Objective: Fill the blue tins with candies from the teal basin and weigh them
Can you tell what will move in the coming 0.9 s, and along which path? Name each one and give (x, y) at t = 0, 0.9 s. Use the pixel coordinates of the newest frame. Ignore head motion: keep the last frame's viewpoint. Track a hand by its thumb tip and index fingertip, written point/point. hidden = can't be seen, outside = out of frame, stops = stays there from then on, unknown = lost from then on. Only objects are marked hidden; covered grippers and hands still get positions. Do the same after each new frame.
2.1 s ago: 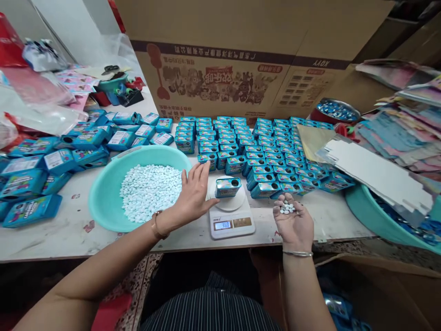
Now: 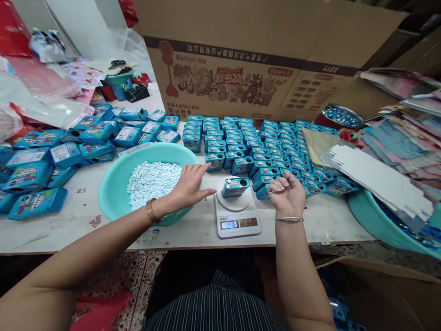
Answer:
left hand: (214, 190)/(213, 165) (234, 194)/(238, 183)
right hand: (284, 172)/(289, 180) (249, 155)/(247, 162)

